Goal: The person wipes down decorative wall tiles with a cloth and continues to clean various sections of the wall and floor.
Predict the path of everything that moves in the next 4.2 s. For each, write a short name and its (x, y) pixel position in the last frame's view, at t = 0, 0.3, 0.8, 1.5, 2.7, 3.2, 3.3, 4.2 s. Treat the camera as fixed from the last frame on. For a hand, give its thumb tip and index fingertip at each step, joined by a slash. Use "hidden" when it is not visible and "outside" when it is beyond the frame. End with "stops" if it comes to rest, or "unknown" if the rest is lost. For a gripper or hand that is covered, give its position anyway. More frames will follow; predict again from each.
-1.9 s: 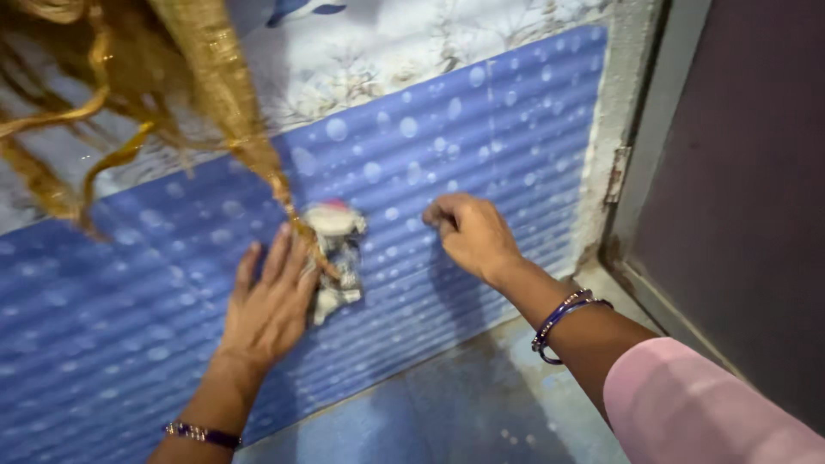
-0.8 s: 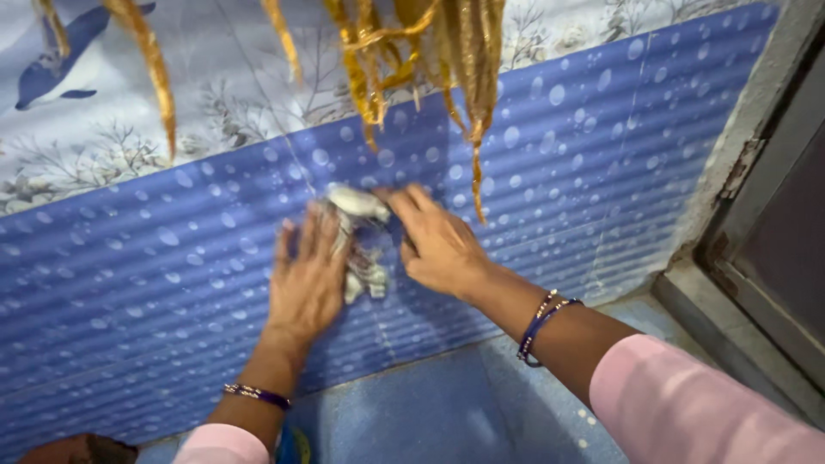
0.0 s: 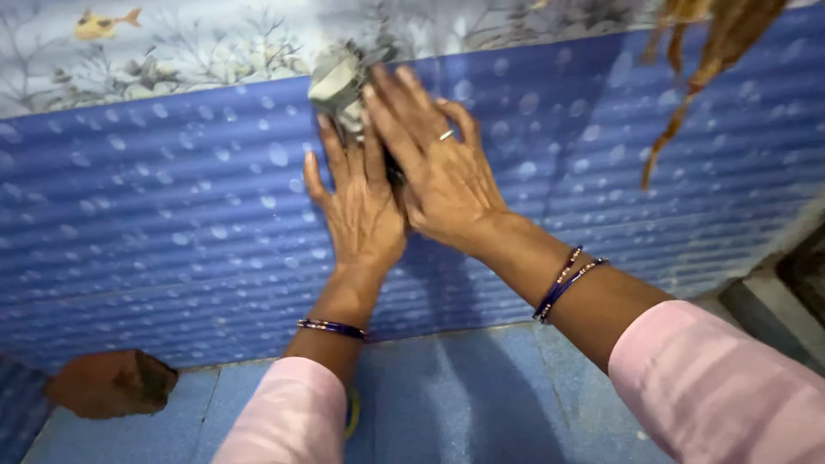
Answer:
striped grey and pink cleaning cloth: (351, 101) (360, 228) (260, 183) (176, 247) (102, 217) (374, 35) (404, 52) (629, 71)
left hand: (393, 174)/(361, 118) (391, 269)/(366, 230) (345, 194)/(288, 183) (312, 203)/(268, 197) (270, 187)/(234, 171) (418, 126)/(382, 44) (424, 143)/(402, 64) (635, 47)/outside
right hand: (413, 175)/(374, 92) (411, 274)/(365, 221) (324, 238)/(273, 194) (256, 257)/(213, 221) (194, 251)/(132, 230) (442, 170)/(378, 126) (471, 188)/(405, 145) (660, 107)/(677, 30)

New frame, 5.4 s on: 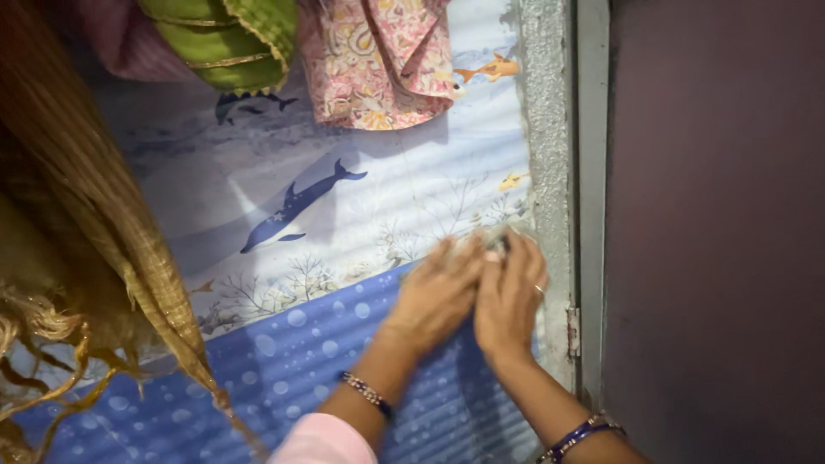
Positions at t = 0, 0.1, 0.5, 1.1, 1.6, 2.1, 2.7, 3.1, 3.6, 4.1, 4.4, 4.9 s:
striped grey and pink cleaning cloth: (487, 247) (473, 218) (520, 276) (439, 238) (519, 348) (407, 280) (320, 337) (275, 436) (101, 423) outside outside outside
left hand: (469, 297)/(483, 266) (447, 257)/(470, 218) (499, 310)/(524, 275) (416, 252)/(435, 222) (517, 389)/(524, 368) (379, 315)/(391, 270) (289, 367)/(314, 324) outside/(290, 442) outside/(112, 423) outside outside outside
right hand: (492, 255)/(511, 231) (480, 244)/(491, 212) (554, 283)/(565, 279) (507, 262)/(524, 245) (544, 315)/(561, 313) (466, 270)/(477, 247) (337, 328)/(332, 297) (303, 429)/(290, 407) (146, 423)/(141, 400) outside outside outside

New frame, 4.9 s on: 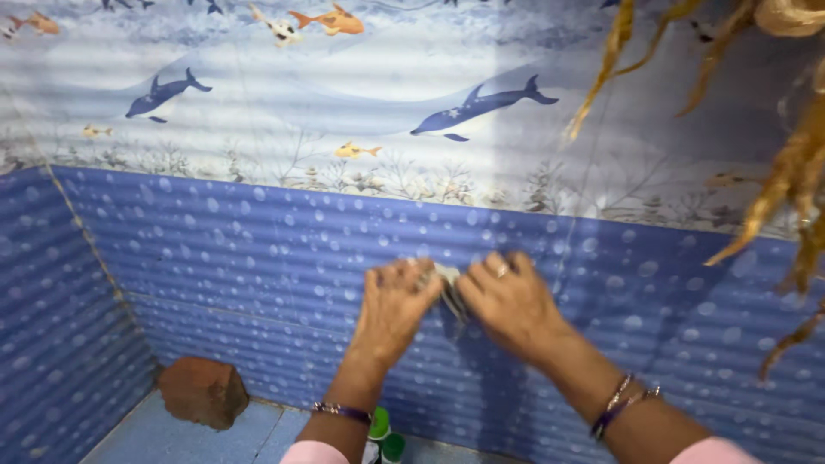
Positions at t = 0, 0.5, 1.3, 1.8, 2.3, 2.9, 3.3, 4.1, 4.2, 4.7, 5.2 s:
striped grey and pink cleaning cloth: (445, 286) (372, 302) (365, 307) (524, 385) (641, 440) (689, 446) outside outside outside outside outside
left hand: (416, 296)/(440, 278) (368, 317)/(364, 286) (348, 317)/(350, 289) (509, 385)/(506, 360) (628, 435)/(630, 415) (686, 435)/(680, 426) (805, 442)/outside outside outside outside outside
right hand: (475, 295)/(465, 282) (397, 315)/(386, 299) (391, 316)/(386, 310) (568, 336)/(565, 322) (685, 442)/(673, 418) (748, 420)/(699, 422) outside outside outside outside outside

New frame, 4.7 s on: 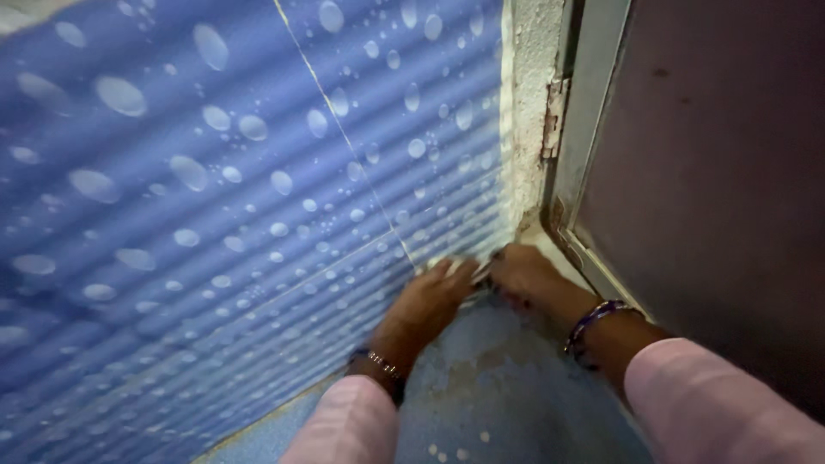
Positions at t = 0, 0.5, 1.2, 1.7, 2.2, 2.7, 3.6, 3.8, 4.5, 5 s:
striped grey and pink cleaning cloth: (462, 275) (363, 327) (351, 316) (438, 193) (462, 267) (351, 357) (391, 371) (388, 366) (308, 245) (352, 244)
left hand: (460, 290)/(477, 266) (353, 346)/(365, 331) (350, 342)/(392, 326) (444, 225)/(463, 197) (475, 285)/(484, 269) (326, 382)/(350, 367) (360, 358)/(377, 331) (346, 324)/(366, 316) (294, 250)/(290, 188) (364, 280)/(395, 252)
right hand: (492, 267)/(496, 282) (457, 316)/(447, 304) (477, 308)/(468, 301) (492, 229)/(485, 244) (501, 248)/(497, 267) (448, 292)/(443, 294) (424, 362)/(399, 311) (412, 346)/(408, 342) (424, 270)/(421, 271) (432, 275)/(424, 276)

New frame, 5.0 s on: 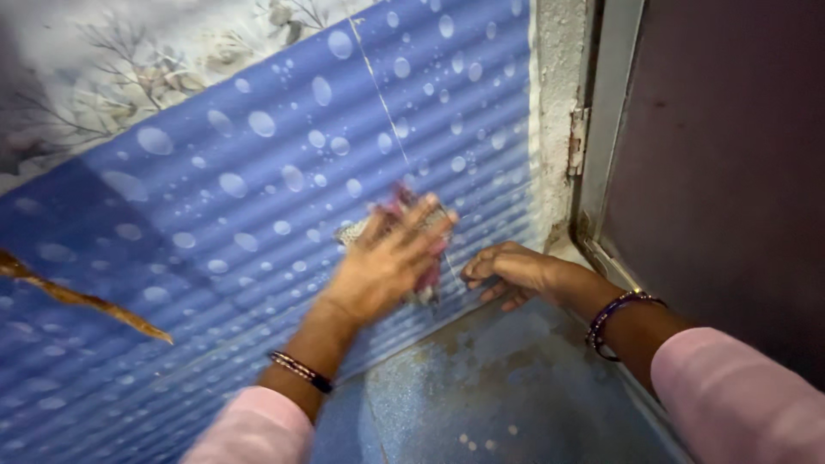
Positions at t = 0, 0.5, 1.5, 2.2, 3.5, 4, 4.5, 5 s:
striped grey and pink cleaning cloth: (406, 238) (447, 232) (489, 163) (469, 288) (396, 153) (100, 199) (103, 231) (90, 281)
left hand: (416, 270)/(443, 247) (457, 268)/(475, 248) (501, 214)/(511, 184) (490, 319)/(509, 301) (363, 214)/(417, 164) (99, 261)/(83, 199) (122, 289)/(122, 221) (106, 309)/(96, 249)
right hand: (474, 271)/(465, 274) (475, 259)/(466, 273) (540, 215)/(521, 241) (515, 282)/(511, 288) (447, 173)/(452, 148) (250, 215)/(199, 124) (244, 268)/(163, 165) (195, 310)/(110, 250)

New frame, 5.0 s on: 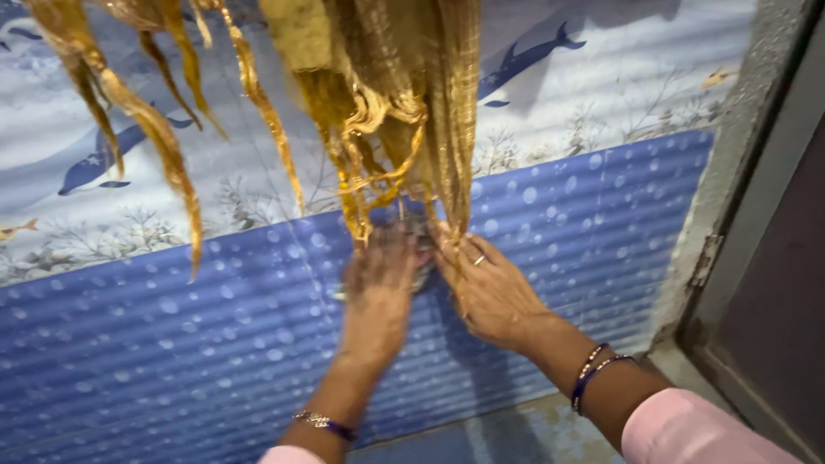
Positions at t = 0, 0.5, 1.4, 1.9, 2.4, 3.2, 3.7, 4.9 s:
striped grey and pink cleaning cloth: (397, 262) (231, 281) (94, 305) (227, 283) (182, 236) (190, 311) (245, 400) (323, 395)
left hand: (394, 282)/(412, 243) (244, 312)/(200, 263) (145, 313)/(49, 311) (259, 307)/(201, 292) (223, 270)/(171, 237) (235, 322)/(156, 327) (266, 388)/(217, 417) (336, 382)/(327, 389)
right hand: (459, 293)/(435, 243) (382, 299)/(345, 236) (308, 309)/(236, 259) (362, 306)/(303, 252) (305, 317)/(248, 273) (338, 345)/(277, 318) (344, 346)/(296, 325) (395, 358)/(358, 332)

